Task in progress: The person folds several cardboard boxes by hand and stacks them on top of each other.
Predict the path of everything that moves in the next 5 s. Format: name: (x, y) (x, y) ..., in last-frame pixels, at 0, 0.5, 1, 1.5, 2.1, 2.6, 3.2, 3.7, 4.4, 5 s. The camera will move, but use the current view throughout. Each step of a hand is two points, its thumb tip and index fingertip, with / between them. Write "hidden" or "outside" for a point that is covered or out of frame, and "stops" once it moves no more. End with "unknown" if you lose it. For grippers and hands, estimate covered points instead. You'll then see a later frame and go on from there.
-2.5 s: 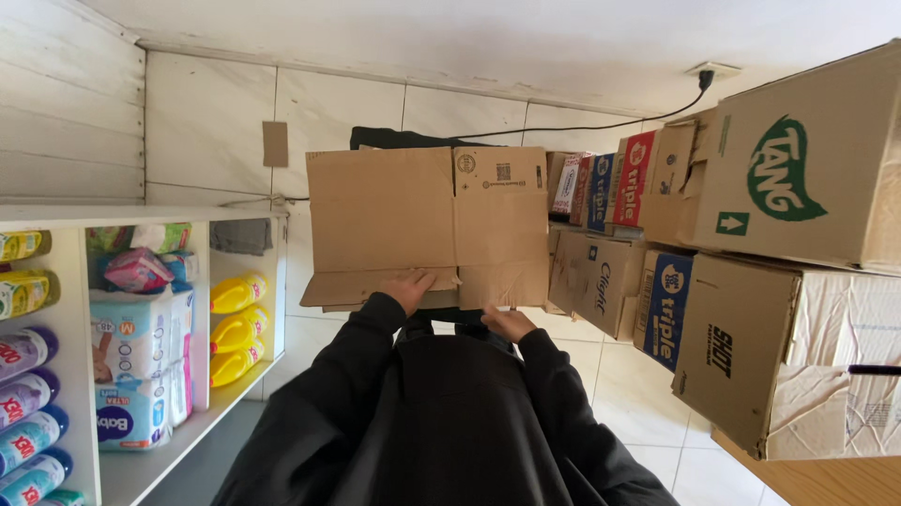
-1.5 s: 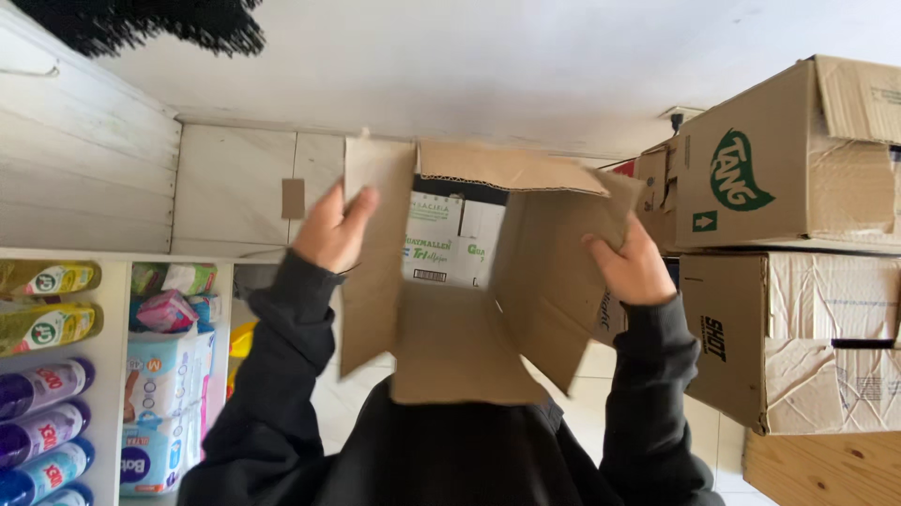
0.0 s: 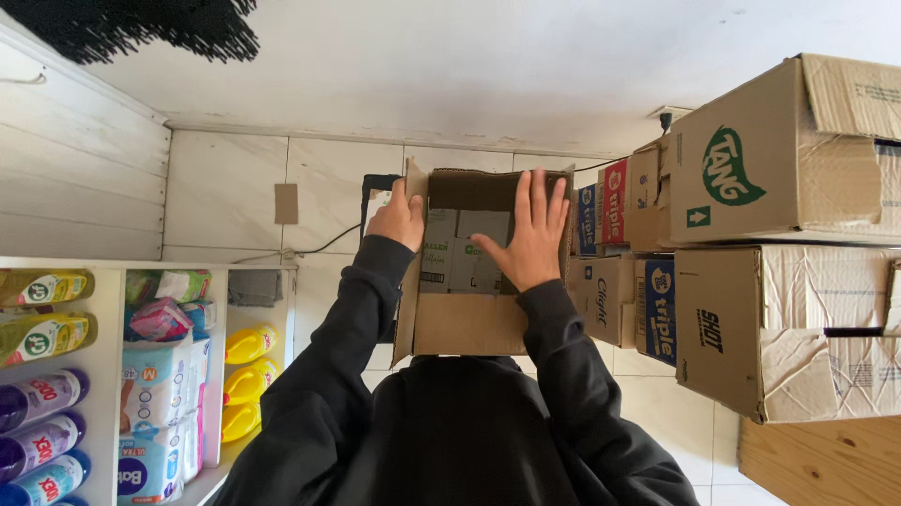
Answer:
left hand: (418, 198)/(407, 183) (428, 210)/(420, 170) (442, 209)/(435, 153) (454, 207)/(447, 157) (498, 241)/(504, 188) (508, 205)/(493, 189) (505, 219)/(495, 203) (492, 276)/(474, 259) (484, 255)/(468, 251) (473, 299)/(447, 224)
right hand: (471, 235)/(521, 174) (485, 303)/(484, 281) (520, 260)/(558, 210) (507, 309)/(531, 242) (520, 290)/(544, 237) (556, 290)/(554, 242) (495, 292)/(495, 252) (483, 308)/(468, 282) (485, 359)/(513, 352) (495, 310)/(508, 273)

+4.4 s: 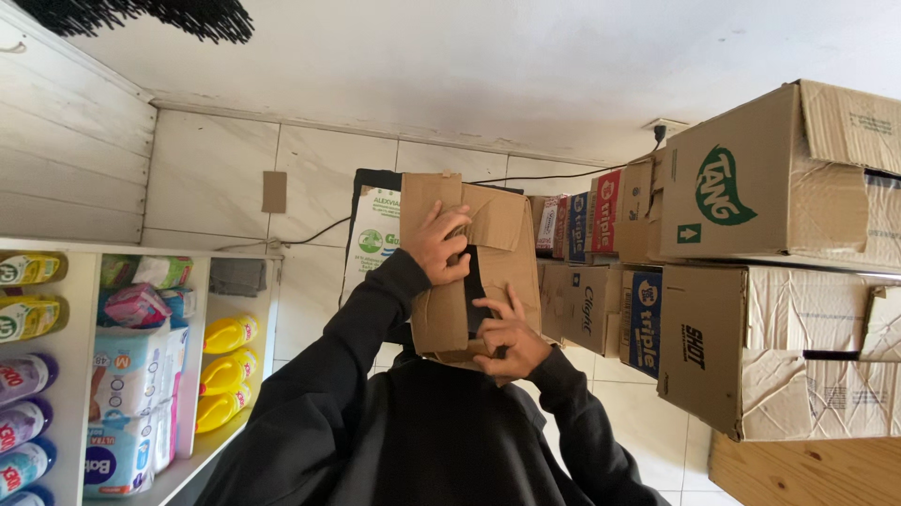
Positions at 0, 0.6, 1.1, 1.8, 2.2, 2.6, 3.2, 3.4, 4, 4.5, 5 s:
plain brown cardboard box with black printed codes: (469, 271) (475, 277) (485, 254) (463, 257) (463, 261) (472, 261) (465, 264) (456, 264) stops
left hand: (473, 255)/(456, 251) (459, 300)/(437, 222) (415, 248)/(406, 225) (432, 261)/(402, 228) (412, 251)/(394, 213) (446, 185)/(475, 147) (466, 242)/(472, 224) (460, 228)/(481, 191) (459, 200)/(458, 197) (469, 245)/(473, 232) (438, 332)/(435, 278)
right hand: (468, 360)/(497, 355) (481, 311)/(495, 275) (565, 271)/(553, 267) (528, 271)/(524, 249) (461, 346)/(472, 335) (452, 350)/(466, 311) (505, 244)/(529, 226) (509, 257)/(514, 220) (491, 276)/(485, 239) (452, 306)/(452, 268) (439, 314)/(432, 290)

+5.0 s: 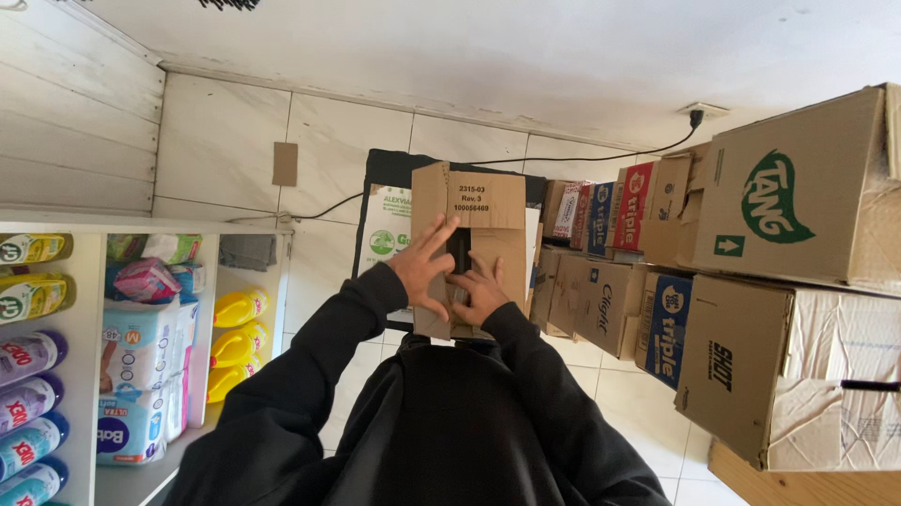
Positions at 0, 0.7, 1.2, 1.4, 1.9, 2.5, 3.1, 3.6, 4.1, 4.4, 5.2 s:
plain brown cardboard box with black printed codes: (469, 253) (465, 255) (468, 262) (466, 263) (476, 251) (481, 241) (573, 272) outside outside outside outside
left hand: (451, 323)/(450, 266) (458, 294)/(453, 256) (444, 302)/(450, 251) (443, 298)/(423, 225) (419, 251)/(422, 241) (390, 227)/(398, 199) (390, 211)/(420, 182) outside outside outside outside
right hand: (452, 302)/(446, 277) (445, 335)/(467, 325) (456, 313)/(480, 262) (472, 301)/(512, 253) (516, 256)/(539, 246) (562, 266)/(556, 247) (767, 448)/(792, 349) outside outside outside outside

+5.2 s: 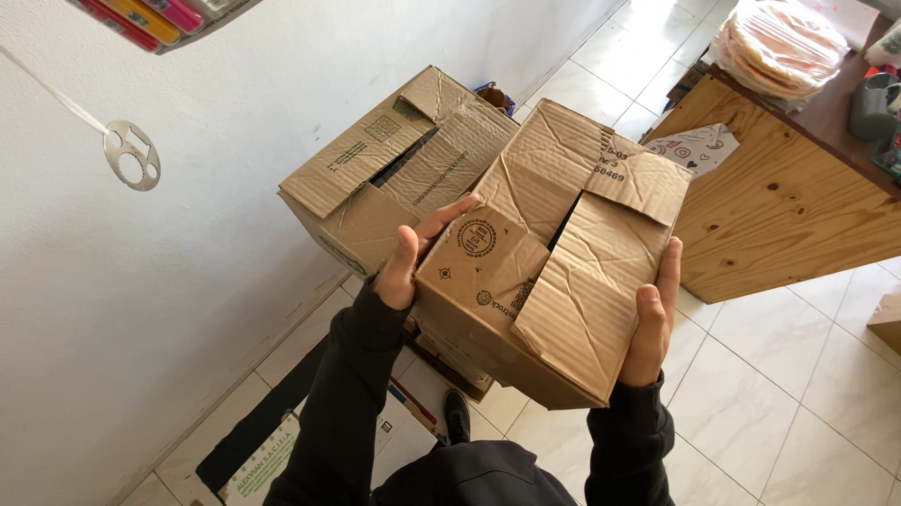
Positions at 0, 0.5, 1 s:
left hand: (393, 235)/(478, 202) (401, 243)/(477, 211) (377, 248)/(458, 209)
right hand: (645, 291)/(678, 236) (643, 297)/(664, 249) (670, 313)/(678, 256)

